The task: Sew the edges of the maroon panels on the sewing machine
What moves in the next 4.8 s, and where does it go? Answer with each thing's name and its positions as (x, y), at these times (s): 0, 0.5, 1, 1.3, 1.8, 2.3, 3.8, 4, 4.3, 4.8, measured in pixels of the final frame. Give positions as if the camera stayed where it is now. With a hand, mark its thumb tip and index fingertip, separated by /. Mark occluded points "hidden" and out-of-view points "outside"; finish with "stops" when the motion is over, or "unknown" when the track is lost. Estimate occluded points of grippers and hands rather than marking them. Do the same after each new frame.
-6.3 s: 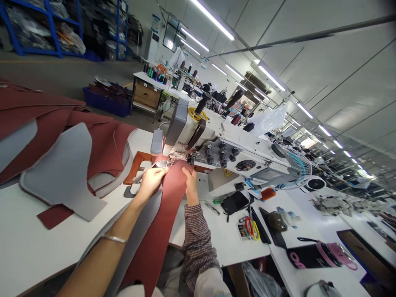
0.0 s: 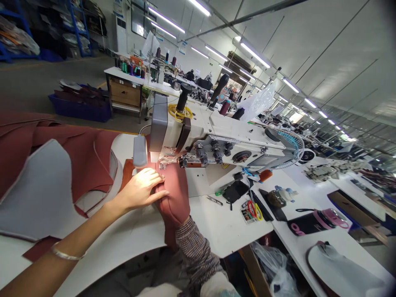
maroon panel with gray backing: (174, 196) (173, 190) (171, 184) (171, 178) (171, 173) (167, 170) (133, 176) (134, 182) stops
maroon panel with gray backing: (38, 194) (38, 194) (38, 194) (38, 194) (38, 194) (38, 194) (38, 203) (53, 215) (81, 239) outside
left hand: (167, 191)/(165, 182) (166, 186)/(164, 182) (164, 185)/(162, 184) (167, 187)/(163, 179) (160, 178)/(161, 177) (155, 175)/(159, 174) (35, 158)/(21, 169) unknown

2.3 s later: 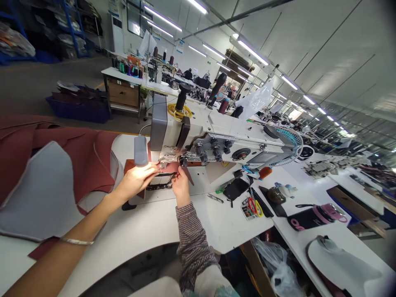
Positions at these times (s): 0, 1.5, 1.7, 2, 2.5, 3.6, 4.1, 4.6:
maroon panel with gray backing: (167, 168) (134, 175) (135, 181) stops
maroon panel with gray backing: (41, 194) (41, 204) (56, 216) (85, 237) (165, 290) (172, 225) (166, 225) (167, 223)
left hand: (155, 174)/(159, 173) (35, 160)/(21, 171) unknown
right hand: (178, 166)/(179, 172) (179, 165)/(177, 167) (176, 180)/(172, 181) (152, 202)/(145, 209) (206, 198)/(197, 196) (182, 169)/(180, 166) stops

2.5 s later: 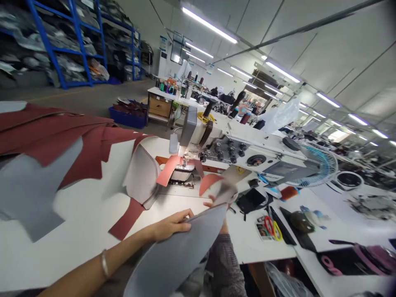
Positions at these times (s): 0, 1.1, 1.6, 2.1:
maroon panel with gray backing: (179, 247) (190, 203) (185, 203) (186, 202)
left hand: (191, 223)/(189, 223) (187, 171)/(185, 177) (185, 170)/(182, 176) (185, 169)/(176, 177)
right hand: (219, 198)/(211, 197) (200, 168)/(199, 167) stops

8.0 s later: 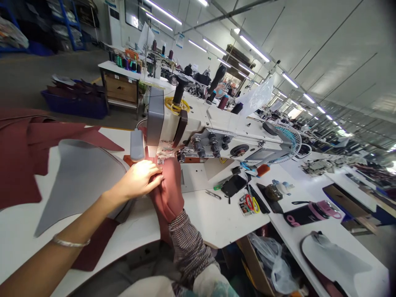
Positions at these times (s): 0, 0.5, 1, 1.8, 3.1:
maroon panel with gray backing: (170, 191) (171, 187) (168, 180) (167, 169) (169, 163)
left hand: (163, 177)/(162, 174) (167, 180)/(161, 179) (166, 178)/(162, 179) (161, 177)/(161, 175) (155, 163)/(155, 164)

